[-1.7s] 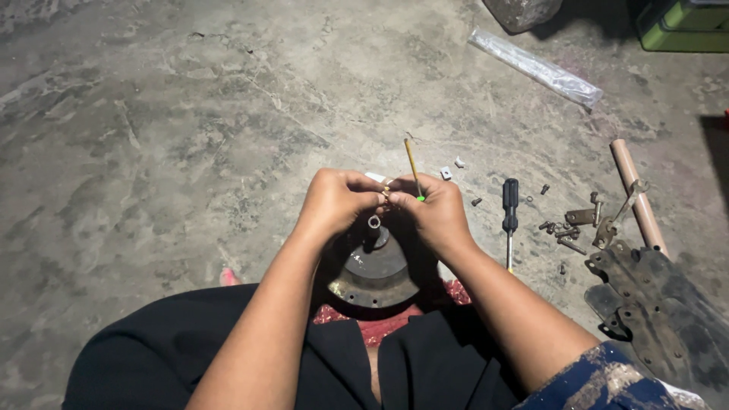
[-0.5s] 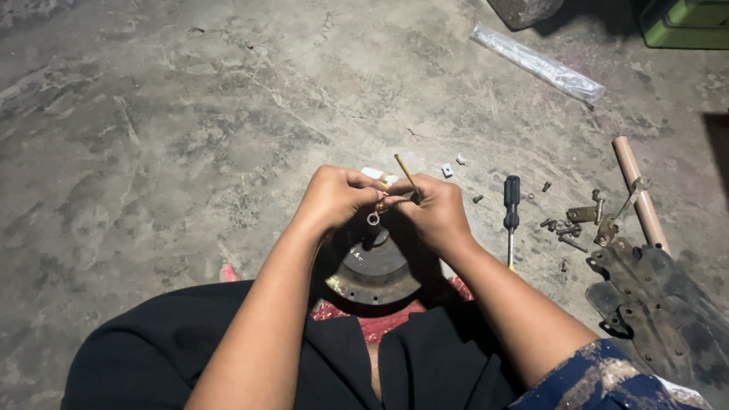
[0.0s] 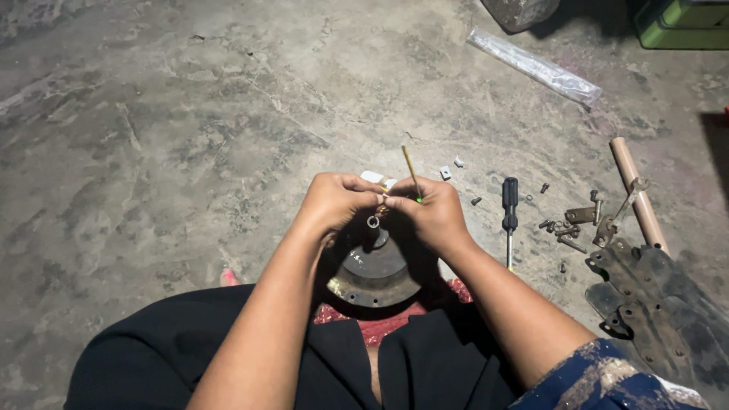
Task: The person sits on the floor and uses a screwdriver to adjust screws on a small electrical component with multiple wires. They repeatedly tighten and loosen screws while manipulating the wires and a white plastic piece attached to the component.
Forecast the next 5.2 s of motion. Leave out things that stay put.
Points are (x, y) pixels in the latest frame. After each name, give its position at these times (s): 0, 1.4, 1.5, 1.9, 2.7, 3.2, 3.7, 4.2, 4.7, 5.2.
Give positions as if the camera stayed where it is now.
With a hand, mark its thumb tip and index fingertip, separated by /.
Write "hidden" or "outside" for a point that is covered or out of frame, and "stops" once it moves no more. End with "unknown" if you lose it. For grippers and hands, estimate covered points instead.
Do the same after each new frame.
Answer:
left hand: (377, 200)/(377, 195) (373, 189)/(364, 215) (378, 194)/(377, 210) (372, 205)/(378, 192) (373, 186)/(368, 200) (376, 199)/(374, 199) (361, 169)/(369, 186) (372, 199)/(370, 208) (375, 203)/(375, 193) (375, 205)/(374, 208)

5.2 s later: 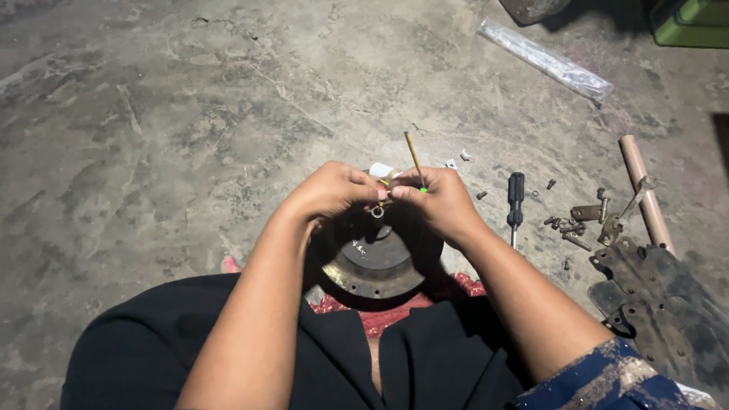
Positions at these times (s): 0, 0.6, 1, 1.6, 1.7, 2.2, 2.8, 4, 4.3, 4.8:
left hand: (382, 196)/(380, 199) (374, 201)/(372, 186) (375, 170)/(377, 179) (374, 172)/(371, 192) (375, 172)/(372, 192) (368, 168)/(367, 187) (370, 170)/(368, 189) (383, 163)/(376, 186) (388, 165)/(378, 186) (388, 156)/(377, 181)

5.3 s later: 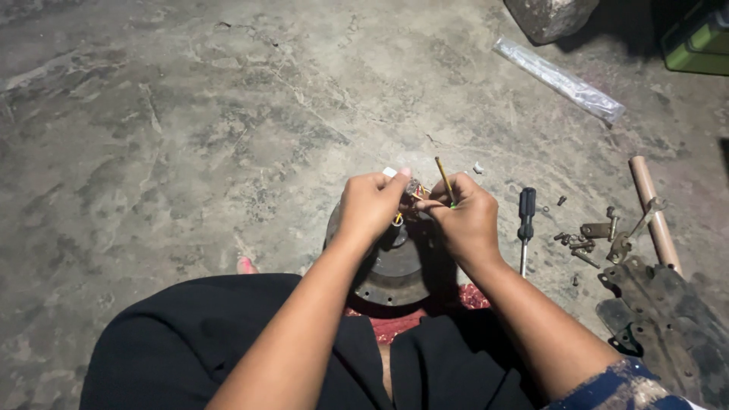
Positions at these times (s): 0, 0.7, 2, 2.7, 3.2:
left hand: (407, 176)/(402, 195) (416, 191)/(401, 180) stops
right hand: (423, 202)/(436, 197) (417, 195)/(435, 192) (479, 214)/(466, 200) (475, 223)/(438, 197) (472, 216)/(457, 202)

